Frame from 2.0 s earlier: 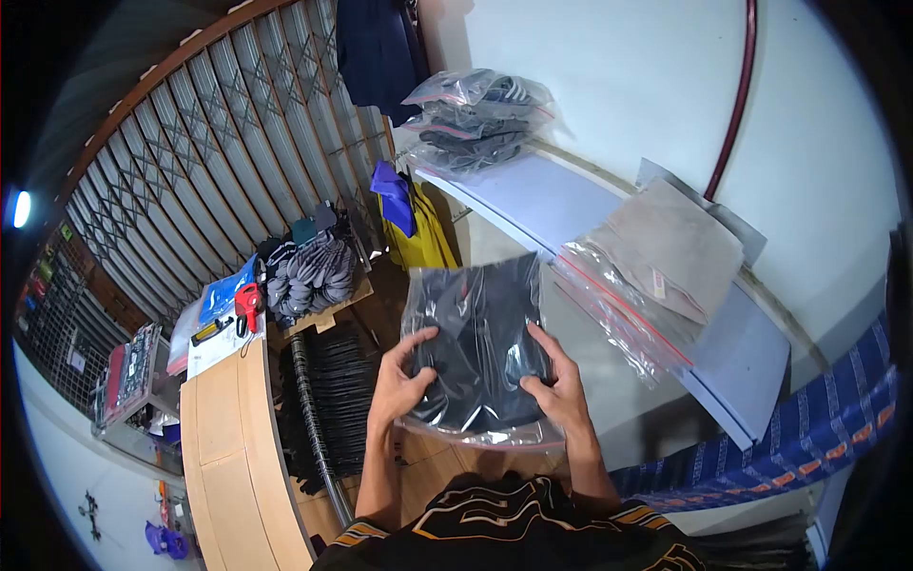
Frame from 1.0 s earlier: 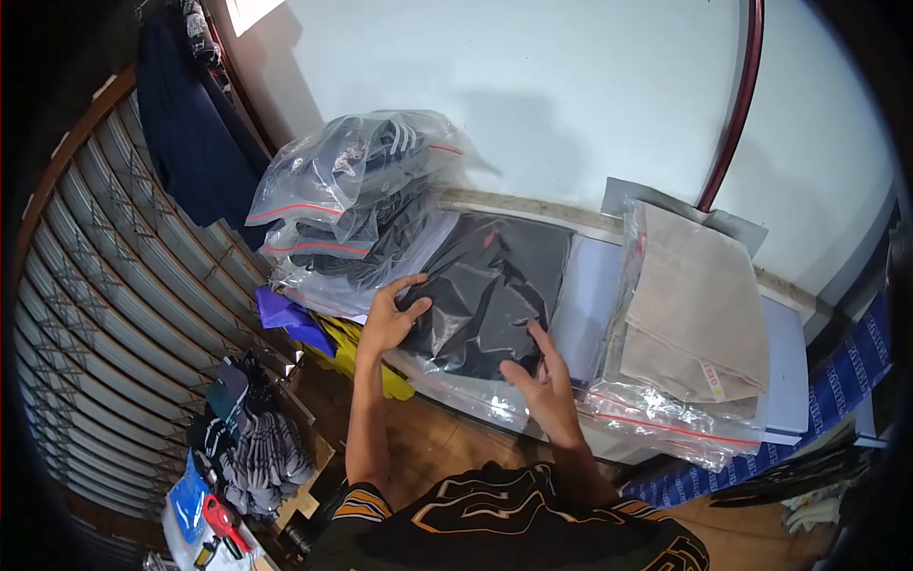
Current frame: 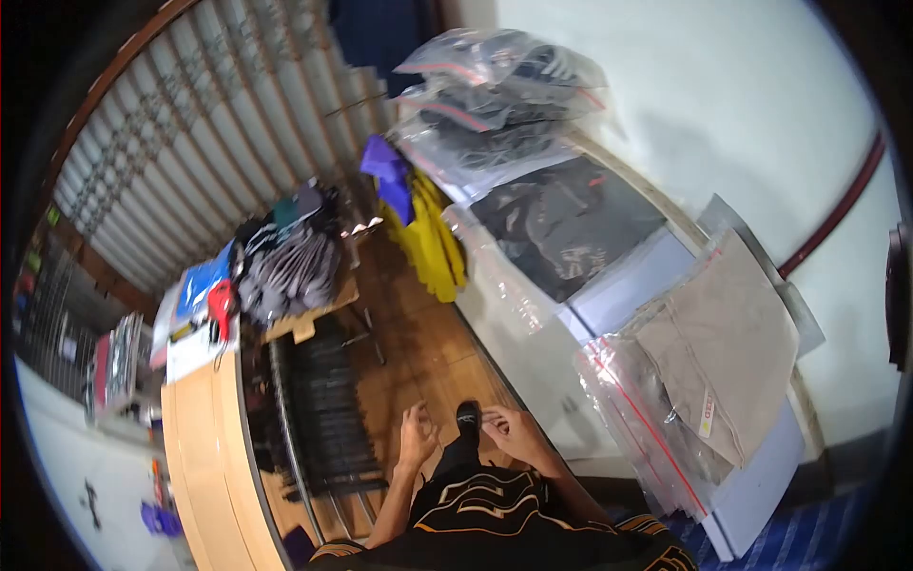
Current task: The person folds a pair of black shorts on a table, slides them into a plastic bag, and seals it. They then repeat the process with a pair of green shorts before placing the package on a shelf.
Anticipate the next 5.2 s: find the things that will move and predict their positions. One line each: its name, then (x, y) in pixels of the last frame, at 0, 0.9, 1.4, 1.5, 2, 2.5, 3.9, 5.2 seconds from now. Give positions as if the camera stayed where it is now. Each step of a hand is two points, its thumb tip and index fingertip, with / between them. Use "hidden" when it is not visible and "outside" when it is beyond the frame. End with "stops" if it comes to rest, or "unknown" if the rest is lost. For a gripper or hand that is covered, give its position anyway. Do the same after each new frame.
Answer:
left hand: (439, 425)/(423, 404) outside outside outside outside outside unknown
right hand: (483, 426)/(483, 412) outside/(398, 560) outside outside outside outside unknown

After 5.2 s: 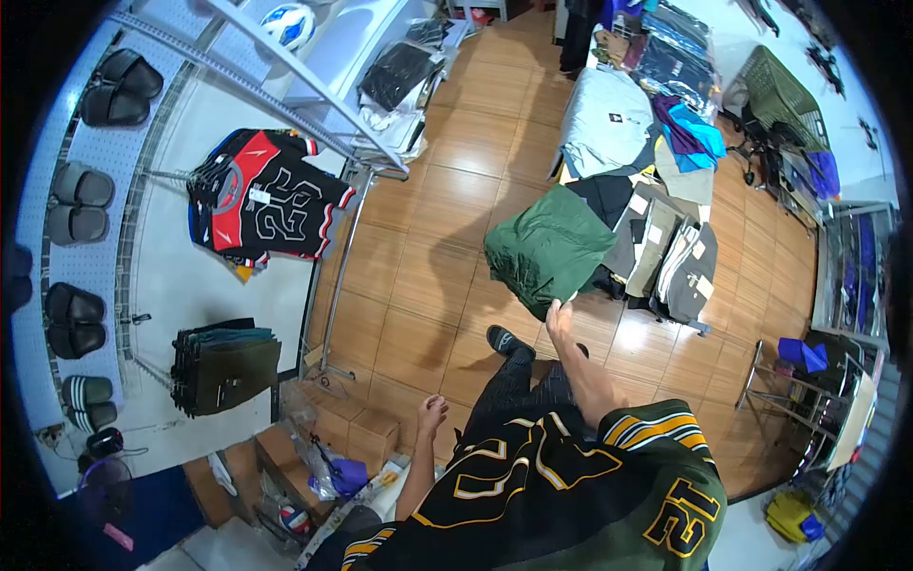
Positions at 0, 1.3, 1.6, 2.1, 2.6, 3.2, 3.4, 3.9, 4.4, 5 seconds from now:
green shorts: (549, 248) (767, 431) (789, 446) (833, 430) (848, 436) (872, 420) (859, 411) (858, 409) (864, 406) (868, 408)
left hand: (441, 396)/(439, 394) (790, 436)/(792, 427) (809, 449)/(809, 441) (844, 438)/(843, 435) (859, 411)/(860, 412) unknown
right hand: (555, 297)/(560, 292) (776, 465)/(787, 453) (794, 469)/(795, 468) (827, 462)/(830, 461) (852, 456)/(850, 458) unknown

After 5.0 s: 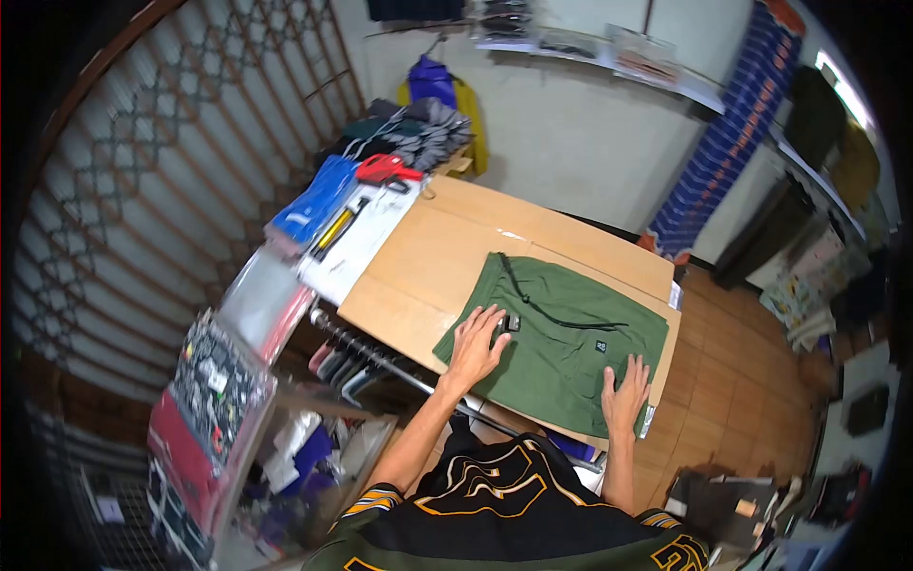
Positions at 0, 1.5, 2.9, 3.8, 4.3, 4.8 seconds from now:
green shorts: (556, 343) (496, 294) (415, 313) (446, 275) stops
cardboard folding board: (514, 297) (523, 316) (505, 300) (550, 307) (520, 312) (520, 312)
left hand: (505, 337)/(502, 315) (424, 283)/(427, 265) (368, 291)/(371, 286) (397, 288)/(396, 276) (455, 332)/(448, 291) (442, 291)/(426, 262)
right hand: (608, 371)/(630, 357) (646, 390)/(668, 406) (446, 302)/(463, 284) (493, 328)/(499, 335) (479, 283)/(489, 277) (466, 287)/(485, 271)

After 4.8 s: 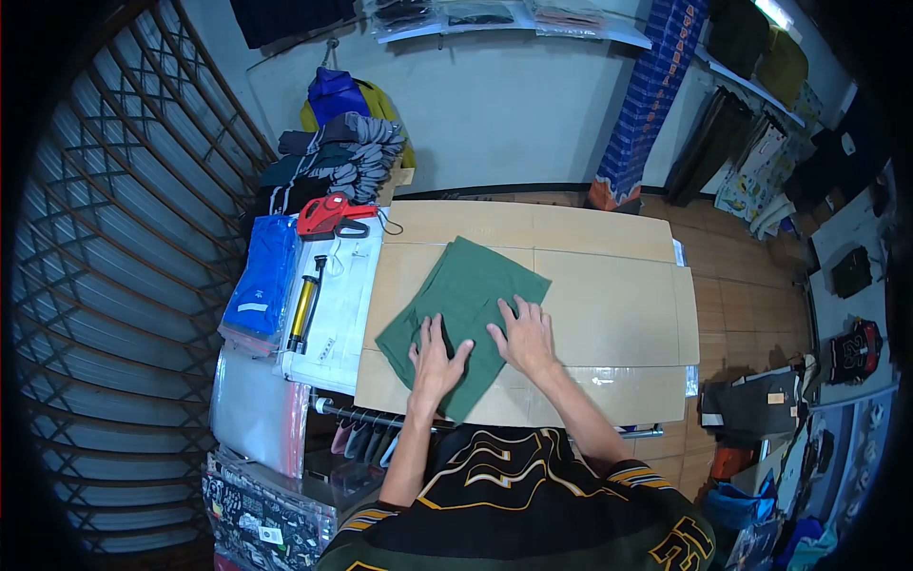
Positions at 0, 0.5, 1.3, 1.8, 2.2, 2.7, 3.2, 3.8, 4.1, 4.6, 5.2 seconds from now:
green shorts: (462, 323) (465, 298) stops
clear plastic zip bag: hidden hidden hidden (250, 417) (254, 413) (244, 415) (428, 319) (643, 301) (708, 281) (724, 310) (704, 310)
left hand: (470, 344)/(434, 316) (492, 314)/(457, 273) (401, 357)/(377, 342) (296, 412)/(280, 412) (287, 420)/(288, 421) (271, 411)/(268, 411) (446, 330)/(439, 323) (670, 356)/(676, 343) (678, 329)/(683, 321) (697, 265)/(692, 258) (691, 259)/(684, 253)
right hand: (492, 328)/(504, 302) (575, 368)/(585, 352) (474, 315)/(486, 281) (455, 294)/(472, 258) unknown

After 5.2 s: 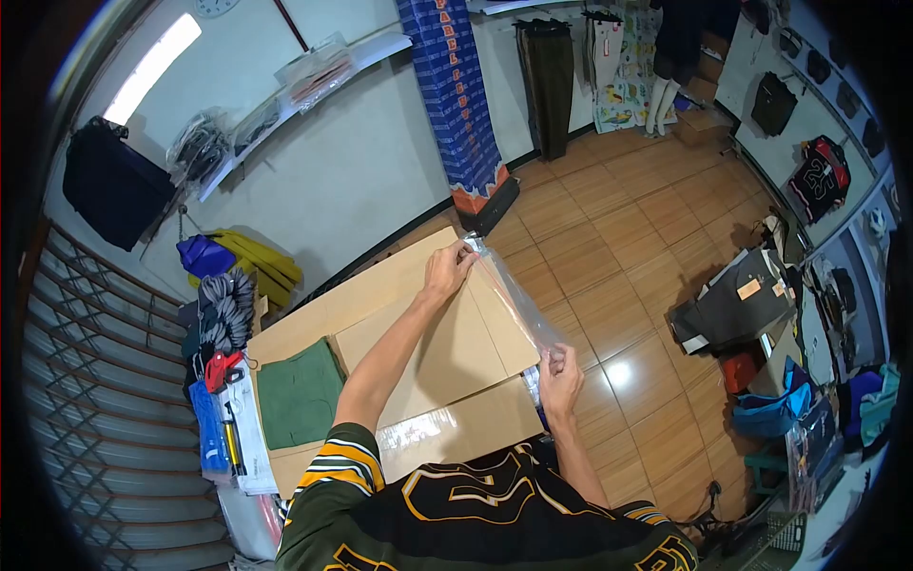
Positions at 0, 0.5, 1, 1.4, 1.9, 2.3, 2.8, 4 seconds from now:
green shorts: (300, 395) (300, 395) (300, 395) (300, 395) (312, 395) (339, 377) (352, 376) (422, 354)
clear plastic zip bag: (515, 301) (479, 328) (450, 344) (432, 354) (424, 355) (413, 358) (415, 359) (427, 356)
left hand: (476, 256)/(468, 253) (429, 285)/(425, 281) (364, 321)/(364, 315) (334, 351)/(327, 332) (342, 403)/(328, 365) (377, 394)/(373, 354) (390, 382)/(379, 343) (375, 422)/(353, 367)
right hand: (544, 354)/(555, 346) (472, 399)/(481, 397) (404, 426)/(414, 424) (399, 420)/(409, 415) (381, 382)/(392, 383) (374, 379)/(386, 381) (378, 396)/(387, 395) (463, 414)/(471, 410)

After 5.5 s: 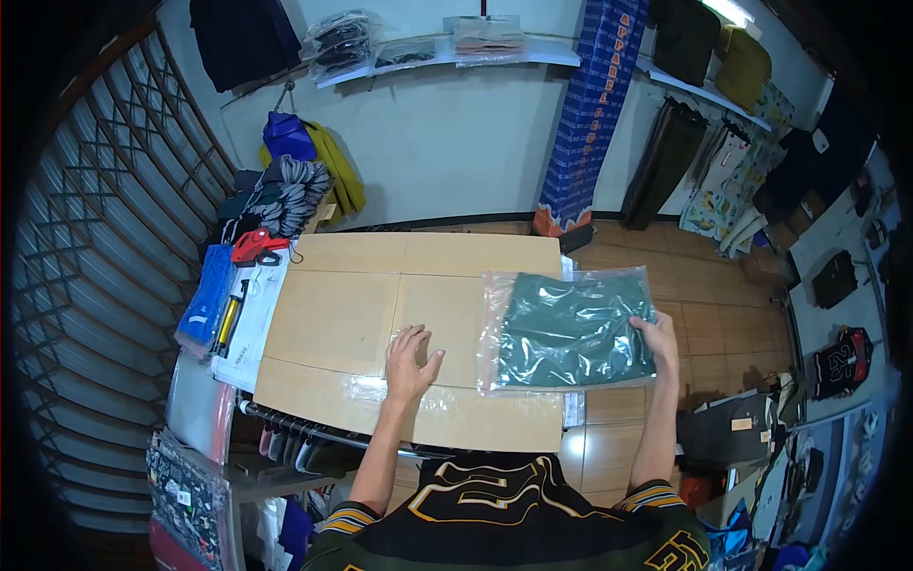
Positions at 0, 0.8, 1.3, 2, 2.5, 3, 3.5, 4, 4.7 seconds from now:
green shorts: (575, 330) (613, 329) (487, 340) (503, 329) (488, 344) (487, 346) stops
clear plastic zip bag: (568, 330) (607, 329) (484, 346) (501, 337) (486, 352) stops
left hand: (440, 355)/(428, 335) (443, 355)/(431, 332) (420, 390)/(406, 376) (434, 388)/(439, 379) (393, 387)/(390, 374) (390, 386)/(386, 375) (394, 388)/(389, 380) (397, 390)/(394, 379) (402, 393)/(397, 378)
right hand: (631, 321)/(630, 314) (681, 303)/(671, 261) (520, 280)/(527, 256) (542, 427)/(541, 429) (518, 446)/(514, 450) (515, 448)/(511, 450) (511, 445)/(506, 447) stops

